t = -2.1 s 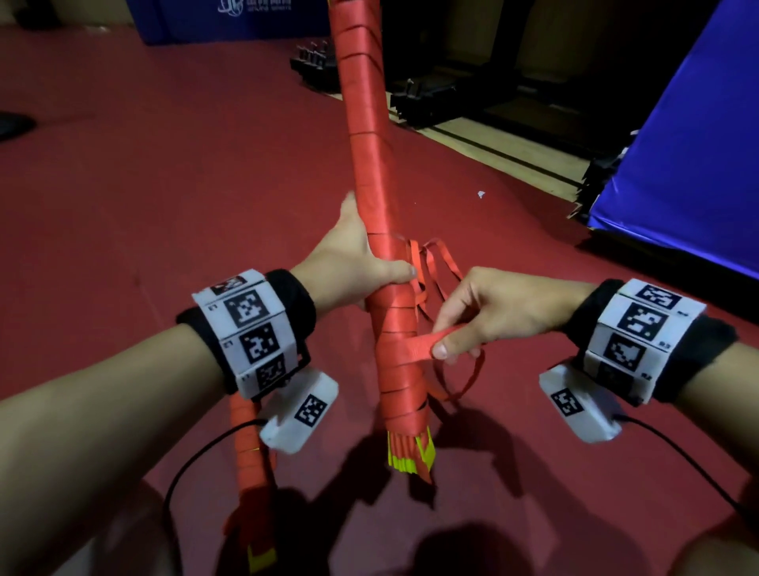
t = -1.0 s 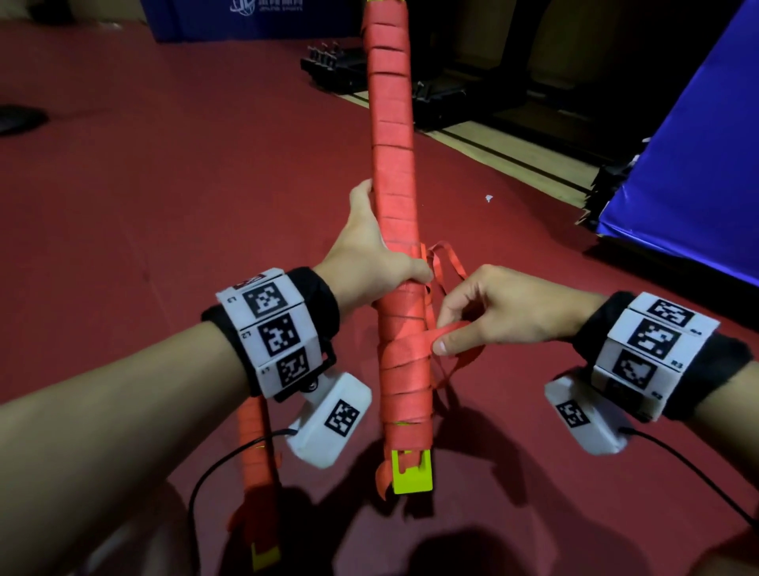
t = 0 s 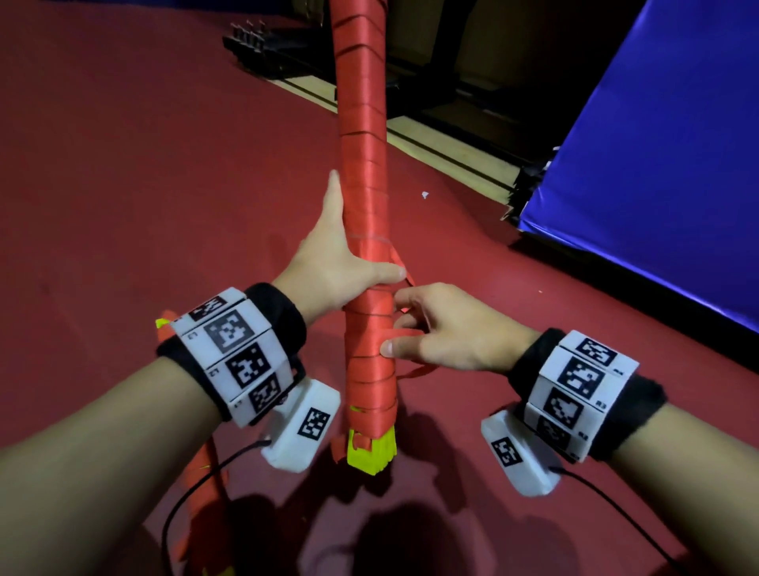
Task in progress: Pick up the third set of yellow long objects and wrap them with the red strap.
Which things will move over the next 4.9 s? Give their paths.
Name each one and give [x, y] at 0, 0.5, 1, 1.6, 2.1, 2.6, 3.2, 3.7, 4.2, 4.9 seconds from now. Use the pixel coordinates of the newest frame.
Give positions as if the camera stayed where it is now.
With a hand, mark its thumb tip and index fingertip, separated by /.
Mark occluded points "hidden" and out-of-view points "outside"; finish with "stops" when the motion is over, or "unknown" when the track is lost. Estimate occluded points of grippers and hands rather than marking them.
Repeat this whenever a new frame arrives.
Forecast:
yellow strip bundle wrapped in red: [366, 220] [371, 226] [393, 211] [389, 237] [411, 212] [426, 214] [426, 221] [412, 225] [443, 241] [445, 268]
red strap: [406, 335] [411, 339] [447, 347] [505, 381] [475, 369] [497, 357] [485, 358] [485, 346] [484, 375] [496, 358]
left hand: [412, 273]/[329, 165] [399, 279]/[373, 182] [459, 261]/[428, 190] [423, 291]/[407, 255] [446, 293]/[443, 240] [442, 272]/[452, 230] [486, 260]/[449, 236] [469, 234]/[434, 215] [492, 287]/[440, 184] [476, 293]/[452, 220]
right hand: [381, 351]/[388, 341] [389, 358]/[379, 333] [404, 390]/[426, 351] [478, 413]/[459, 373] [438, 402]/[443, 368] [456, 382]/[496, 366] [450, 376]/[469, 373] [460, 361]/[453, 355] [444, 394]/[461, 361] [471, 374]/[471, 373]

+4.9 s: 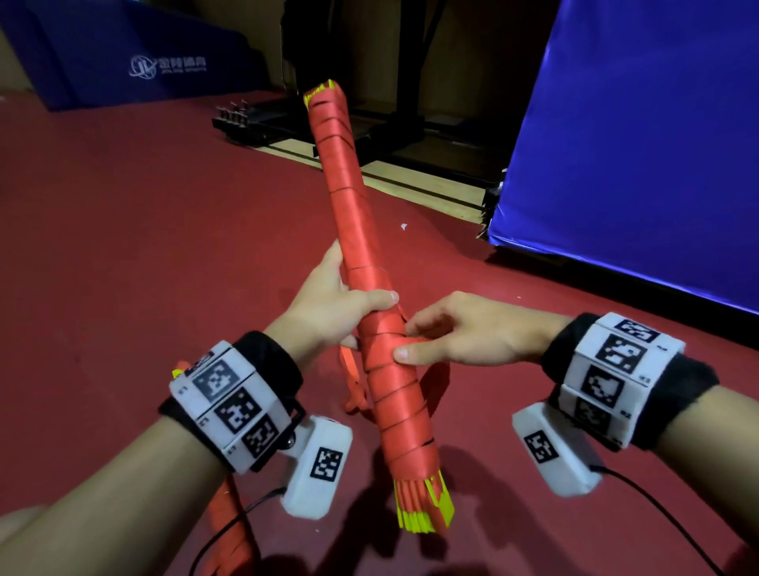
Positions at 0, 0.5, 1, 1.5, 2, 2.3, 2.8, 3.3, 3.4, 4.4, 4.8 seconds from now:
yellow strip bundle wrapped in red: [370, 283] [374, 260] [360, 272] [371, 287] [371, 285] [367, 274] [372, 264] [378, 288] [378, 293] [352, 292] [365, 272]
red strap: [415, 342] [421, 325] [409, 326] [419, 324] [418, 331] [407, 335] [427, 349] [428, 352] [429, 359] [395, 346] [416, 325]
left hand: [396, 298]/[375, 248] [395, 292]/[336, 195] [373, 284]/[325, 196] [402, 305]/[344, 226] [401, 309]/[377, 228] [393, 305]/[364, 216] [387, 295]/[377, 226] [385, 302]/[366, 216] [395, 299]/[359, 221] [376, 308]/[349, 263] [380, 301]/[373, 252]
right hand: [394, 355]/[403, 358] [402, 340]/[399, 298] [381, 339]/[384, 234] [390, 344]/[394, 247] [391, 344]/[382, 303] [405, 339]/[404, 337] [400, 334]/[380, 275] [397, 345]/[379, 286] [396, 351]/[378, 292] [395, 354]/[391, 349] [397, 340]/[381, 315]

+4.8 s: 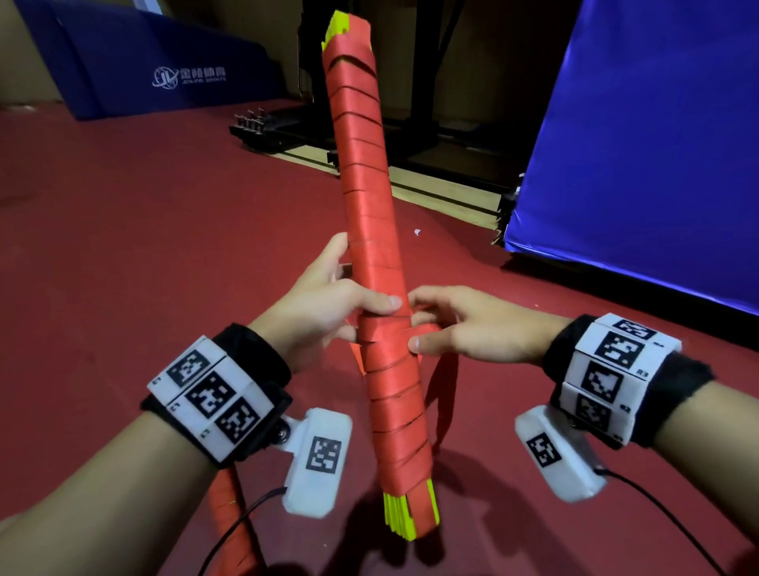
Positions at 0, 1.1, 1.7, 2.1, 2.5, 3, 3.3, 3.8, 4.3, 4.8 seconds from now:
yellow strip bundle wrapped in red: [378, 279] [383, 294] [391, 279] [369, 264] [382, 271] [372, 278] [364, 292] [379, 265] [370, 279] [376, 291]
red strap: [432, 335] [431, 334] [419, 335] [411, 327] [426, 328] [424, 320] [418, 334] [418, 328] stops
left hand: [394, 309]/[387, 258] [408, 325]/[386, 266] [428, 303]/[403, 268] [398, 307]/[379, 270] [407, 305]/[395, 266] [408, 290]/[381, 272] [397, 305]/[384, 299] [405, 292]/[388, 251] [402, 303]/[385, 274] [383, 304]/[385, 281]
right hand: [411, 351]/[395, 324] [408, 351]/[411, 337] [397, 350]/[403, 310] [404, 339]/[400, 324] [403, 340]/[411, 321] [394, 343]/[395, 316] [394, 350]/[387, 330] [398, 344]/[387, 314] [391, 354]/[396, 321] [397, 341]/[404, 328]

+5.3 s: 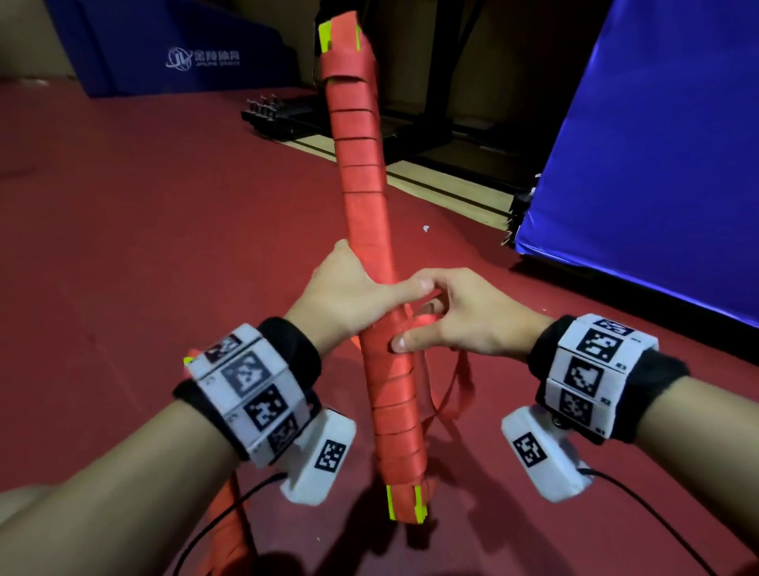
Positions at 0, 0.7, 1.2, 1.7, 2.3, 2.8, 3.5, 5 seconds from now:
yellow strip bundle wrapped in red: [376, 273] [383, 274] [379, 290] [381, 295] [396, 281] [379, 288] [384, 280] [383, 288]
red strap: [422, 322] [442, 338] [422, 325] [432, 318] [433, 321] [422, 331] [422, 312] [424, 308]
left hand: [438, 277]/[389, 274] [401, 274]/[348, 164] [399, 282]/[343, 189] [401, 282]/[372, 189] [412, 274]/[358, 176] [404, 304]/[343, 188] [411, 286]/[338, 179] [395, 275]/[390, 199]
right hand: [391, 349]/[399, 311] [407, 330]/[373, 266] [404, 340]/[383, 293] [412, 336]/[423, 326] [410, 341]/[406, 326] [405, 346]/[402, 331] [398, 324]/[397, 321] [404, 323]/[410, 313]

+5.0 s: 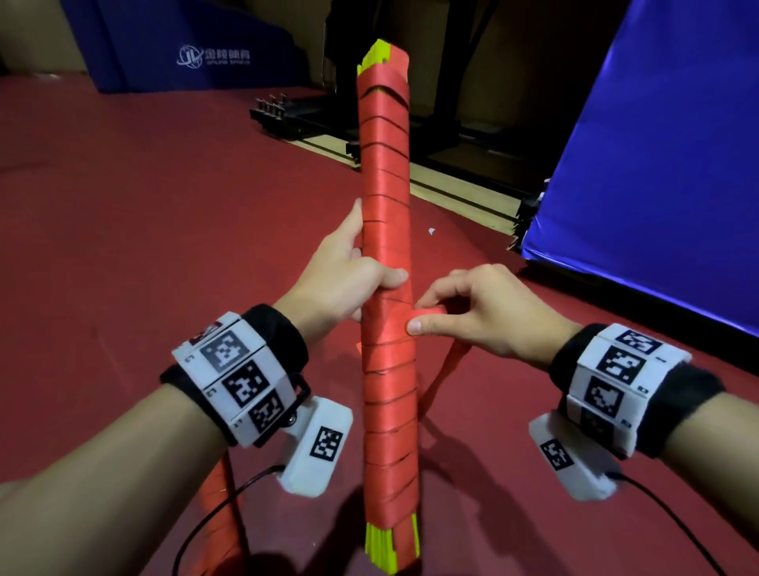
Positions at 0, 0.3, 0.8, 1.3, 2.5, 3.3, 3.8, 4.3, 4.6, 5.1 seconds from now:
yellow strip bundle wrapped in red: [388, 291] [390, 294] [389, 300] [376, 314] [403, 311] [397, 299] [401, 308] [409, 307] [418, 286] [380, 289]
red strap: [429, 312] [436, 316] [433, 318] [427, 329] [439, 326] [441, 300] [439, 303] [442, 324] [452, 313] [423, 308]
left hand: [401, 278]/[398, 200] [401, 282]/[413, 208] [395, 280]/[403, 230] [404, 308]/[361, 241] [416, 302]/[376, 216] [418, 268]/[399, 211] [412, 263]/[389, 229] [444, 313]/[422, 255] [437, 298]/[433, 250] [414, 274]/[358, 214]
right hand: [409, 328]/[415, 317] [408, 337]/[431, 326] [408, 332]/[409, 312] [412, 341]/[415, 337] [414, 336]/[407, 330] [427, 310]/[427, 307] [422, 312]/[420, 311] [428, 333]/[425, 317] [431, 321]/[416, 310] [407, 316]/[401, 305]

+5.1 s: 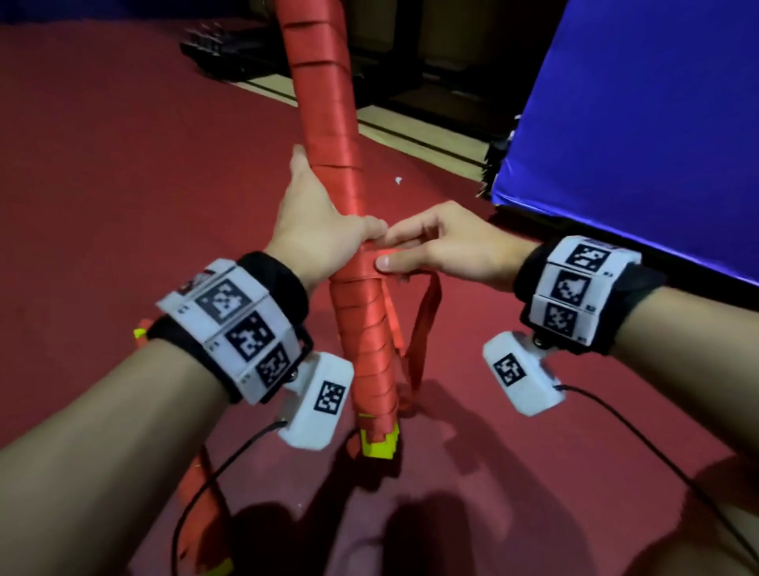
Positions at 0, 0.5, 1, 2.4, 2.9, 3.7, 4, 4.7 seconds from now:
yellow strip bundle wrapped in red: [347, 238] [328, 261] [323, 269] [348, 368] [360, 398] [359, 402] [358, 405] [349, 415]
red strap: [397, 255] [378, 273] [379, 334] [368, 411] [390, 433] [386, 446] [394, 444] [384, 440]
left hand: [385, 217]/[313, 148] [359, 250]/[323, 204] [352, 282]/[323, 235] [374, 367]/[365, 344] [378, 391]/[369, 377] [354, 401]/[359, 384] stops
right hand: [380, 265]/[373, 254] [356, 287]/[355, 290] [338, 306]/[334, 312] [341, 409]/[356, 418] [372, 438]/[369, 430] [357, 449]/[383, 440] [373, 456]/[383, 450] [361, 447]/[368, 446]

